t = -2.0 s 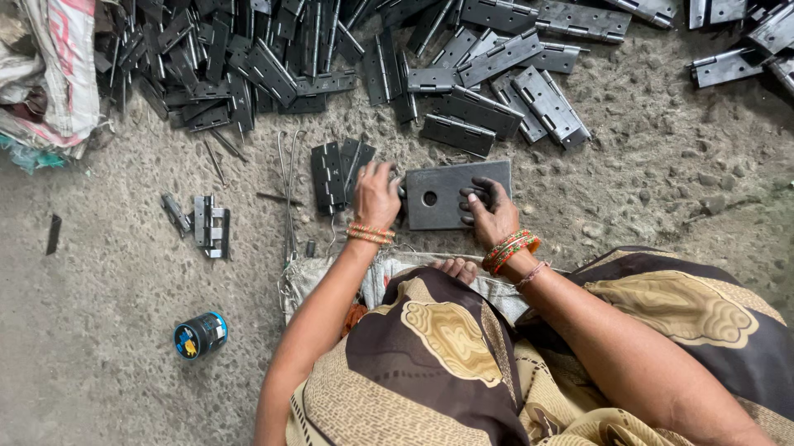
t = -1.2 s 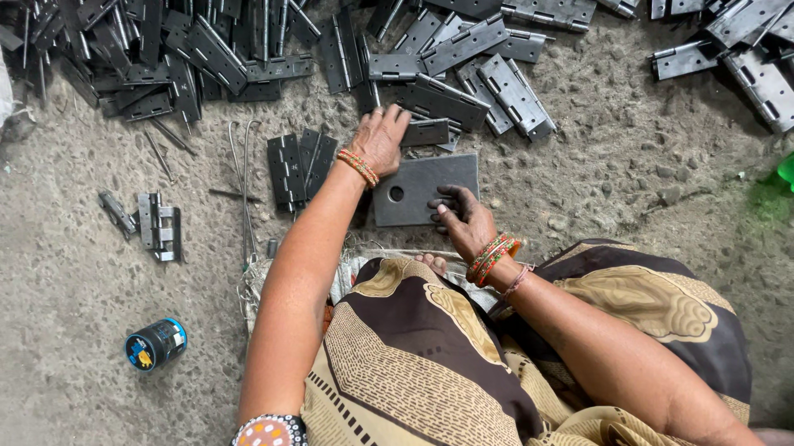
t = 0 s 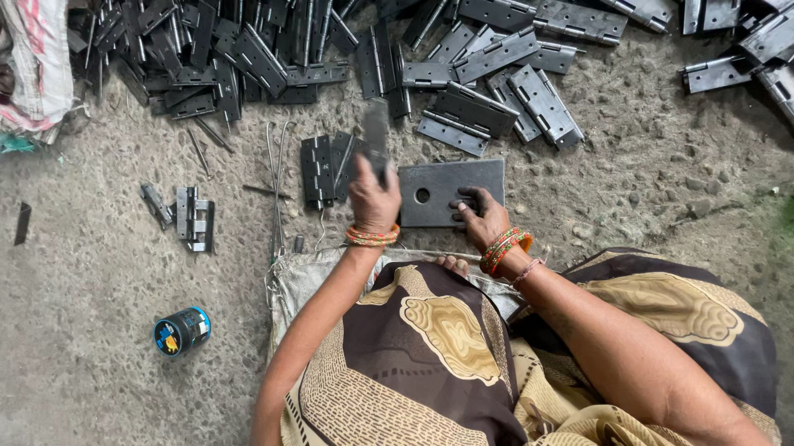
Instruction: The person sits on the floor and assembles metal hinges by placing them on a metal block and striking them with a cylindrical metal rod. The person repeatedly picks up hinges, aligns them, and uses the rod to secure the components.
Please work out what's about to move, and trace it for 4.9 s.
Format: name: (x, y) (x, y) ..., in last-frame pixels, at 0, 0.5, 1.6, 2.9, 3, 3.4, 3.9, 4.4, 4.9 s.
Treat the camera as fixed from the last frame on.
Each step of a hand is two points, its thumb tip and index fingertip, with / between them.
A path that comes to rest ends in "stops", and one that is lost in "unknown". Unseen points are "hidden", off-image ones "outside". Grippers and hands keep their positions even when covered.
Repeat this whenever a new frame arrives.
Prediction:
cylindrical metal rod with bolt head: hidden (368, 217) (368, 217) (368, 217) (368, 217) (391, 209) (390, 206) stops
steel hinge: (376, 139) (462, 193) (387, 137) (512, 204) (529, 196) (569, 190) (560, 188) (537, 187) (538, 184)
left hand: (391, 162)/(379, 152) (457, 226)/(446, 213) (399, 163)/(382, 152) (443, 239)/(435, 225) (420, 227)/(411, 218) (387, 224)/(383, 206) (383, 219)/(383, 210) (367, 228)/(371, 210) (368, 225)/(372, 209)
right hand: (461, 207)/(460, 193) (462, 190)/(474, 184) (468, 193)/(467, 188) (503, 200)/(512, 194) (515, 189)/(533, 181) (556, 186)/(582, 193) (542, 190)/(570, 185) (515, 190)/(551, 178) (524, 188)/(557, 171)

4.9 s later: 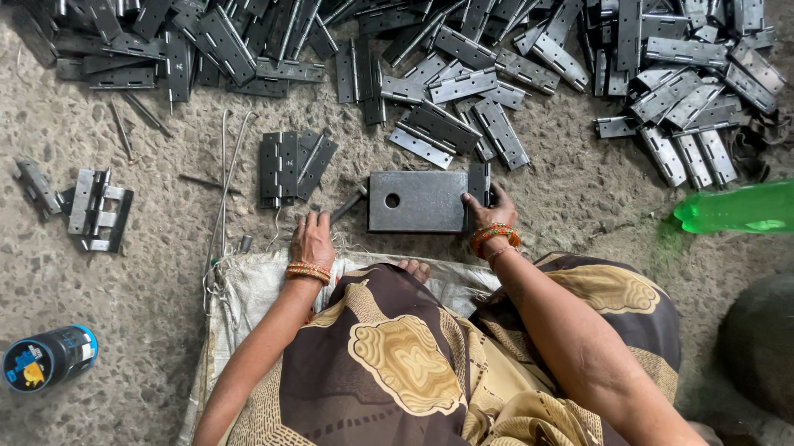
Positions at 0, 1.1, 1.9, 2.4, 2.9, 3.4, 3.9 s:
cylindrical metal rod with bolt head: (344, 208) (451, 139) (567, 106) (443, 167) (401, 192) (436, 81) (432, 166)
steel hinge: (478, 195) (482, 189) (483, 185) (476, 193) (462, 183) (450, 190) (449, 200)
left hand: (321, 231)/(325, 214) (426, 158)/(431, 143) (510, 132)/(525, 108) (424, 191)/(423, 173) (394, 213)/(389, 199) (408, 149)/(401, 126) (419, 189)/(411, 199)
right hand: (466, 197)/(489, 186) (481, 193)/(490, 185) (482, 191)/(488, 181) (464, 202)/(485, 189) (460, 203)/(472, 177) (457, 203)/(462, 190) (455, 204)/(460, 192)

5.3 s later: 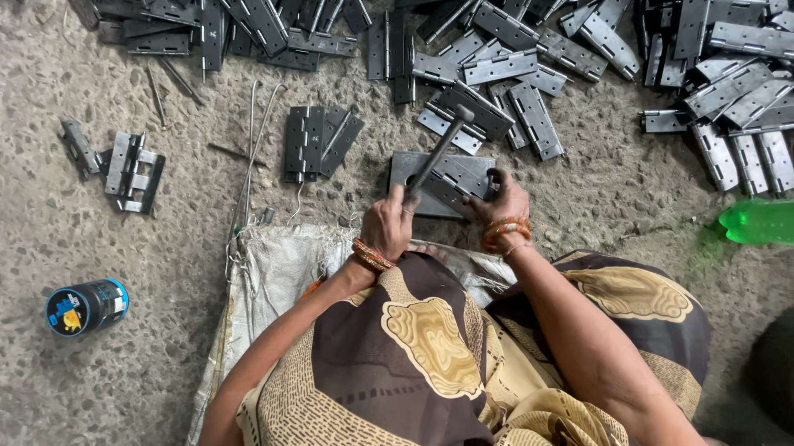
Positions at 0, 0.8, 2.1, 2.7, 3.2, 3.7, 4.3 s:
cylindrical metal rod with bolt head: (434, 157) (430, 183) (393, 203) (385, 182) (432, 153) (383, 59) (387, 114)
steel hinge: (457, 183) (483, 187) (475, 168) (455, 168) (440, 165) (437, 170) (429, 175)
left hand: (416, 196)/(406, 203) (405, 210)/(403, 204) (377, 230)/(370, 226) (370, 200)/(362, 202) (407, 178)/(409, 152) (366, 160)/(363, 128) (360, 172)/(356, 149)
right hand: (466, 199)/(491, 175) (493, 192)/(512, 196) (473, 167)/(473, 169) (449, 175)/(457, 161) (438, 178)/(443, 161) (435, 182)/(442, 161) (432, 193)/(426, 164)

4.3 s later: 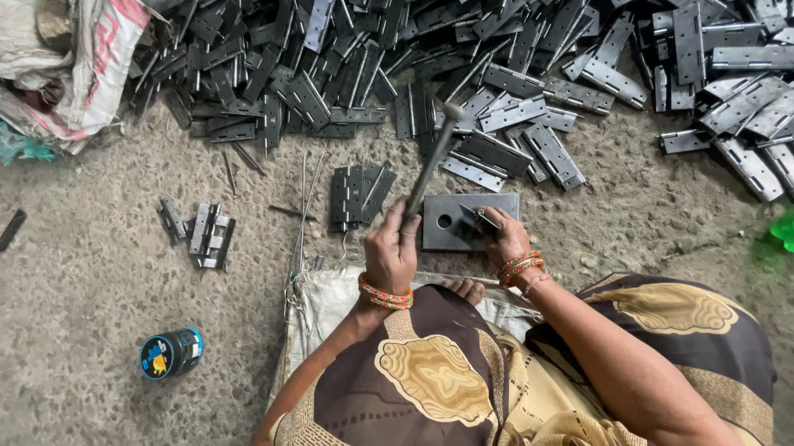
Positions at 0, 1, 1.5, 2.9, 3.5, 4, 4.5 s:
cylindrical metal rod with bolt head: (429, 171) (382, 222) (365, 208) stops
steel hinge: (480, 221) (493, 226) (469, 247) (346, 200) (350, 220) (431, 218) (565, 251)
open dark steel hinge: (346, 197) (346, 197) (346, 197) (341, 209) (346, 223) (435, 222) (614, 294)
left hand: (411, 220)/(407, 202) (383, 245)/(381, 238) (460, 253)/(455, 254) (360, 212)/(331, 200) (355, 223)/(344, 222) (438, 225)/(431, 206) (561, 254)/(570, 225)
right hand: (485, 237)/(475, 211) (499, 222)/(501, 225) (472, 244)/(474, 250) (486, 254)/(483, 248) (486, 256)/(483, 249) (491, 265)/(497, 247) (551, 285)/(573, 240)

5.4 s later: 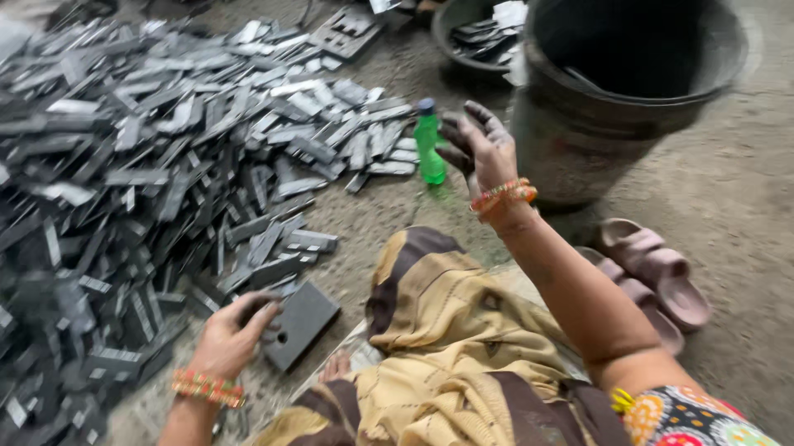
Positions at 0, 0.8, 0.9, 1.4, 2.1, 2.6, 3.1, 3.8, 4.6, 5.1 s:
open dark steel hinge: hidden (168, 443) (165, 443) outside (177, 412) (187, 414) (163, 404) (276, 315) (482, 28) hidden
open dark steel hinge: outside outside outside outside outside (150, 408) (120, 391) (227, 293) (478, 37) hidden
left hand: (272, 307)/(280, 300) outside outside outside (179, 424)/(162, 436) (197, 419)/(175, 440) (164, 415)/(145, 426) (268, 325)/(269, 316) (258, 325)/(272, 323) (264, 326)/(272, 326)
right hand: (467, 123)/(467, 104) (302, 293)/(299, 287) (301, 300)/(299, 294) (275, 325)/(273, 319) (269, 335)/(268, 329) (281, 338)/(279, 328) (279, 338)/(277, 328) (274, 314)/(281, 308) (445, 46)/(436, 42) (278, 223)/(274, 217)

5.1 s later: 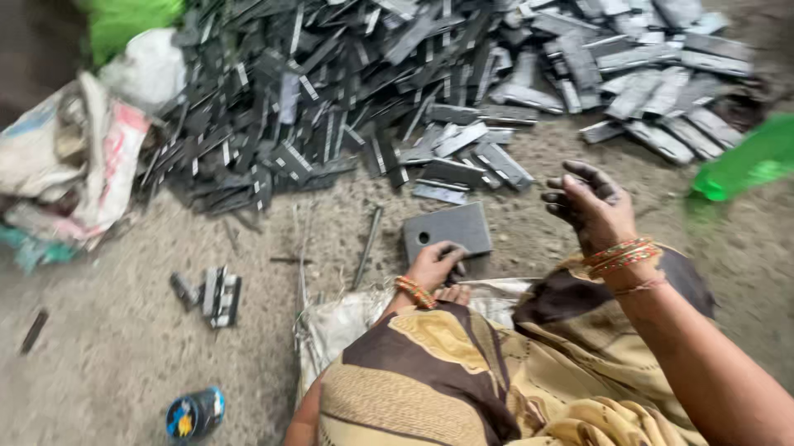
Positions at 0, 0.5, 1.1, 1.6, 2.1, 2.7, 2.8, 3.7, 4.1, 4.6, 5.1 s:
steel hinge: (453, 173) (453, 173) (453, 173) (445, 180) (442, 184) (436, 182) (432, 172) (360, 172) (407, 222) (410, 214) (396, 194)
folded dark steel hinge: hidden (451, 158) (451, 158) (450, 164) (446, 167) (443, 166) (441, 158) (382, 168) stops
left hand: (461, 252)/(465, 255) (455, 242)/(450, 239) (428, 169)/(431, 154) (429, 178)/(429, 158) (438, 171)/(436, 158) (462, 175)/(455, 172) (457, 161)/(451, 161) (351, 177)/(342, 178) (409, 237)/(397, 232) (412, 214)/(404, 204) (399, 192)/(387, 183)
right hand: (569, 181)/(565, 165) (509, 186)/(510, 180) (468, 226)/(466, 221) (463, 227)/(460, 221) (462, 228)/(459, 223) (460, 229)/(456, 224) (460, 229)/(456, 224) (460, 226)/(457, 222) (462, 225)/(459, 221) (459, 224)/(456, 220) (476, 203)/(474, 197)

